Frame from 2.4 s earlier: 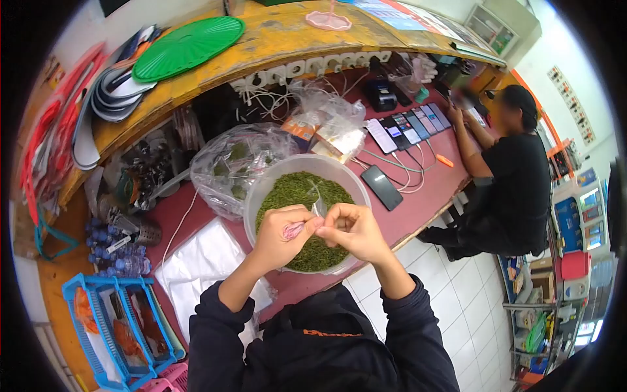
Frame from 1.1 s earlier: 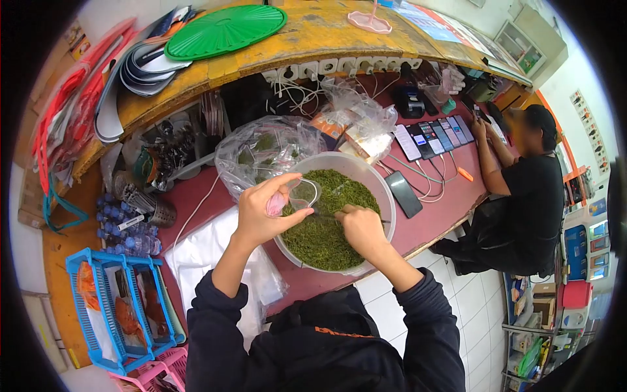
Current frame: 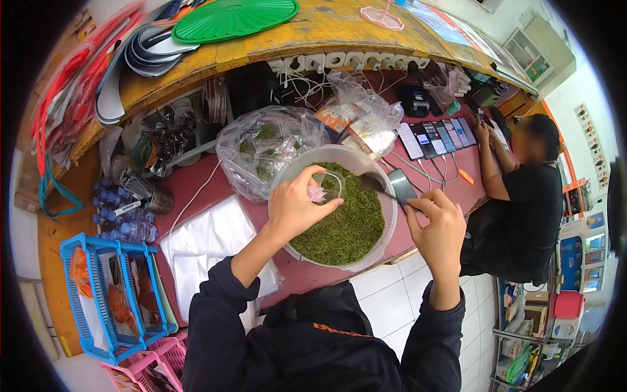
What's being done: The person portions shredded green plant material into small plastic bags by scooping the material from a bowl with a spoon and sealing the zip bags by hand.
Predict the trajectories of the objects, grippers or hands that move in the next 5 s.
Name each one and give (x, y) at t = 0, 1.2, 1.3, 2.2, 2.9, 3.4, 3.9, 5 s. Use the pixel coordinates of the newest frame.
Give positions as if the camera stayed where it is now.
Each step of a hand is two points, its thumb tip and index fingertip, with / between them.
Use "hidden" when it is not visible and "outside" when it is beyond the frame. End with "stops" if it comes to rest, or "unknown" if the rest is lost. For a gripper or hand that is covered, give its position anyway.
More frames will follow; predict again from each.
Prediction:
black long-handled spoon: (390, 194) (347, 218) (343, 220) hidden hidden hidden (336, 218) (342, 226)
bundle of empty pink-edged zip bags: (315, 194) (290, 198) (248, 153) (330, 211) (325, 217) (313, 205) (282, 194) (286, 183)
small clear zip bag: (330, 186) (332, 204) (293, 152) hidden hidden hidden hidden hidden
small clear zip bag: hidden hidden hidden hidden (348, 218) (345, 216) (308, 188) (308, 178)
left hand: (337, 204)/(321, 174) (315, 187)/(316, 186) (272, 139)/(272, 133) (350, 192)/(361, 188) (348, 216)/(342, 220) (323, 212)/(319, 199) (309, 201)/(303, 173) (311, 192)/(299, 165)
right hand: (409, 209)/(412, 200) (357, 219)/(362, 220) (374, 212)/(376, 214) (351, 204)/(355, 199) (346, 220)/(351, 231) (365, 226)/(358, 209) (339, 227)/(340, 224) (347, 229)/(350, 226)

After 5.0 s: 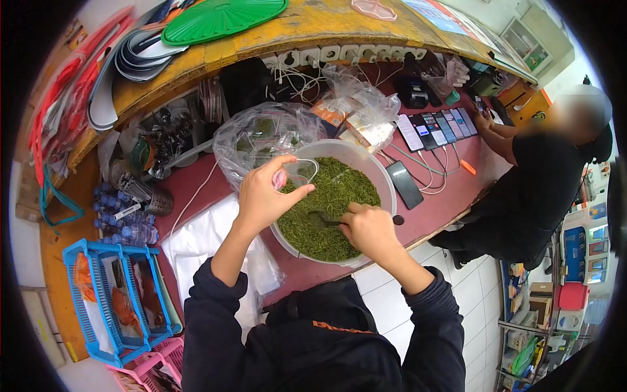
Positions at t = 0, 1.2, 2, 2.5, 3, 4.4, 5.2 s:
black long-handled spoon: (338, 221) (341, 214) (341, 214) (341, 214) (341, 214) (335, 207) (369, 201)
bundle of empty pink-edged zip bags: (280, 179) (324, 203) (309, 209) (271, 155) (286, 188) (284, 191) (291, 187)
small clear zip bag: (303, 173) (334, 190) (339, 219) hidden hidden hidden hidden
small clear zip bag: hidden hidden hidden hidden (338, 195) (308, 185) (309, 185)
left hand: (306, 188)/(293, 161) (338, 209)/(325, 176) (333, 206)/(335, 203) (289, 148)/(288, 133) (312, 179)/(315, 174) (313, 197)/(305, 173) (316, 203)/(303, 172)
right hand: (345, 224)/(348, 221) (336, 204)/(340, 196) (341, 208)/(346, 209) (345, 191)/(348, 188) (364, 185)/(367, 183) (345, 212)/(341, 211) (375, 209)/(379, 202)

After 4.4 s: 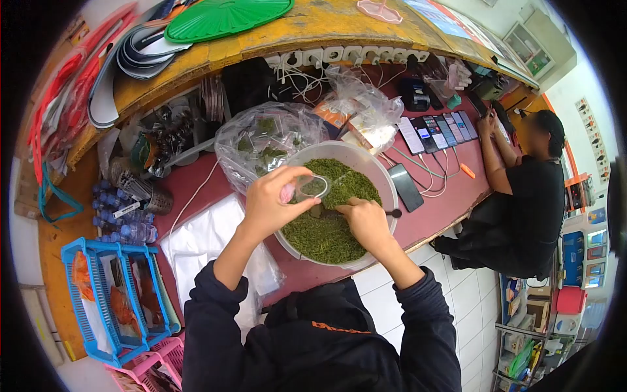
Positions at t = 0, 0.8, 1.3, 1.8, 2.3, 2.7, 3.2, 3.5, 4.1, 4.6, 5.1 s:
black long-handled spoon: (339, 211) (375, 207) (382, 186) hidden hidden hidden hidden (350, 217) stops
bundle of empty pink-edged zip bags: (287, 193) (294, 189) (310, 193) (296, 198) (305, 210) (292, 201) (271, 187) (269, 146) (305, 202) (296, 206) (325, 227)
small clear zip bag: (312, 188) (312, 188) (326, 191) (331, 209) (336, 219) (332, 214) (319, 198) hidden hidden hidden hidden
small clear zip bag: hidden hidden hidden hidden hidden hidden hidden hidden hidden (344, 197) (337, 212)
left hand: (316, 199)/(309, 175) (319, 206)/(306, 175) (335, 208)/(318, 178) (321, 200)/(325, 197) (325, 212)/(327, 208) (319, 202)/(319, 199) (297, 178)/(299, 178) (285, 138)/(277, 119) (323, 184)/(335, 175) (330, 200)/(326, 201) (347, 222)/(337, 227)
right hand: (347, 215)/(343, 214) (378, 213)/(382, 206) (401, 196)/(404, 190) (349, 215)/(346, 203) (345, 199)/(349, 191) (344, 207)/(348, 205) (350, 206)/(353, 207) (353, 195)/(355, 200) (355, 204)/(365, 199) (364, 200)/(365, 197) (341, 228)/(345, 234)

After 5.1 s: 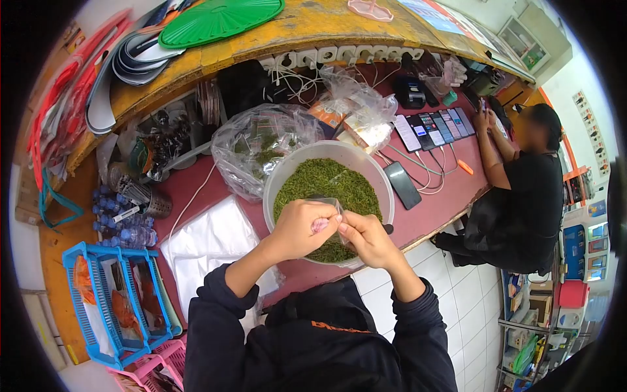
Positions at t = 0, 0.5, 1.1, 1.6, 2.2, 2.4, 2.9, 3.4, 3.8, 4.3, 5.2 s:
black long-handled spoon: (386, 228) (361, 221) (336, 214) (338, 221) (361, 192) (375, 186) (355, 209) (401, 212) stops
bundle of empty pink-edged zip bags: (319, 225) (310, 207) (281, 199) (270, 195) (313, 195) (307, 195) (320, 219) (295, 186) (291, 193) (283, 199) (321, 206)
small clear zip bag: (331, 211) (340, 217) (306, 191) (298, 185) (328, 198) (324, 202) (327, 207) (330, 213) (327, 218) (321, 219) hidden
left hand: (341, 220)/(331, 225) (322, 219)/(320, 199) (311, 203)/(304, 177) (300, 201)/(295, 170) (337, 209)/(322, 181) (330, 205)/(315, 183) (316, 220)/(309, 214) (321, 202)/(318, 197) (320, 196)/(323, 192) (314, 195)/(317, 193) (336, 188)/(349, 187)
right hand: (335, 226)/(340, 232) (362, 221)/(362, 211) (342, 219)/(339, 212) (344, 226)/(346, 222) (374, 200)/(378, 196) (391, 197)/(395, 192) (364, 208)/(367, 209) (333, 212)/(337, 200) (350, 204)/(348, 206) (345, 211)/(352, 211) (345, 197)/(347, 193)

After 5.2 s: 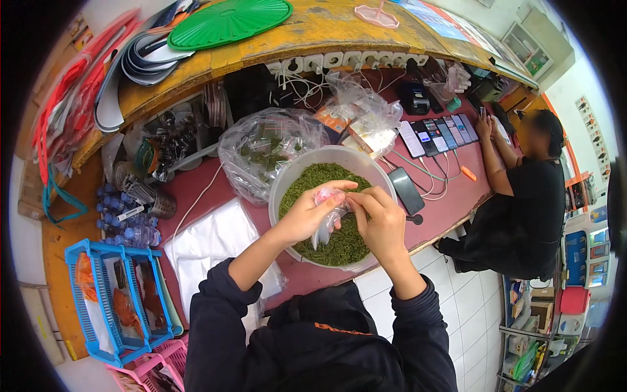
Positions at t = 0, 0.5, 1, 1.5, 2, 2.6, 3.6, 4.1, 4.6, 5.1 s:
black long-handled spoon: (409, 218) (409, 218) (409, 218) (357, 213) (350, 236) (358, 198) (372, 215) (377, 222) (377, 222) hidden
bundle of empty pink-edged zip bags: (326, 210) (327, 223) (318, 211) (291, 202) (287, 197) (311, 200) (295, 195) (307, 207) (265, 194) (319, 217)
small clear zip bag: hidden (354, 227) (348, 221) (314, 195) (309, 190) (324, 205) (327, 212) (338, 219) (311, 191) hidden
left hand: (342, 193)/(355, 191) (350, 226)/(342, 225) (326, 222)/(325, 199) (319, 209)/(316, 177) (313, 208)/(306, 170) (334, 214)/(320, 183) (323, 197)/(327, 192) (329, 203)/(332, 200) (286, 173)/(284, 167) (339, 203)/(350, 199)
right hand: (350, 201)/(352, 197) (353, 222)/(359, 234) (369, 230)/(367, 217) (366, 221)/(362, 216) (357, 237)/(355, 234) (368, 208)/(367, 199) (352, 204)/(355, 201) (357, 216)/(360, 216) (362, 218)/(365, 220) (337, 215)/(342, 209)

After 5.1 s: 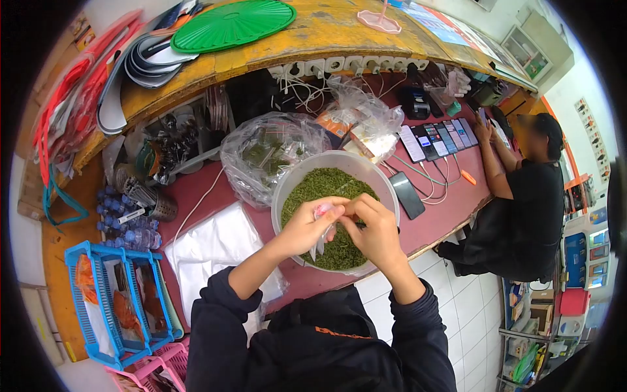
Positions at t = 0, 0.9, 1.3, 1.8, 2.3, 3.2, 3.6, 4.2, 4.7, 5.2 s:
black long-handled spoon: hidden hidden hidden (343, 232) (365, 226) (348, 217) stops
bundle of empty pink-edged zip bags: (322, 221) (323, 226) (336, 231) (280, 205) (286, 201) (315, 211) (290, 204) (296, 229) (299, 198) (305, 229)
small clear zip bag: hidden (344, 214) (348, 224) (306, 199) (308, 195) (329, 192) (329, 205) (327, 226) hidden hidden
left hand: (342, 208)/(353, 204) (340, 226)/(329, 224) (351, 237)/(351, 214) (306, 211)/(301, 181) (311, 210)/(303, 176) (331, 210)/(314, 170) (318, 197)/(320, 190) (316, 210)/(315, 207) (312, 179)/(318, 168) (332, 220)/(324, 216)
right hand: (340, 219)/(345, 213) (364, 222)/(372, 223) (354, 234)/(352, 221) (351, 235)/(350, 232) (374, 228)/(373, 222) (343, 206)/(342, 195) (344, 190)/(348, 187) (335, 220)/(339, 219) (331, 189)/(333, 182) (356, 204)/(360, 203)

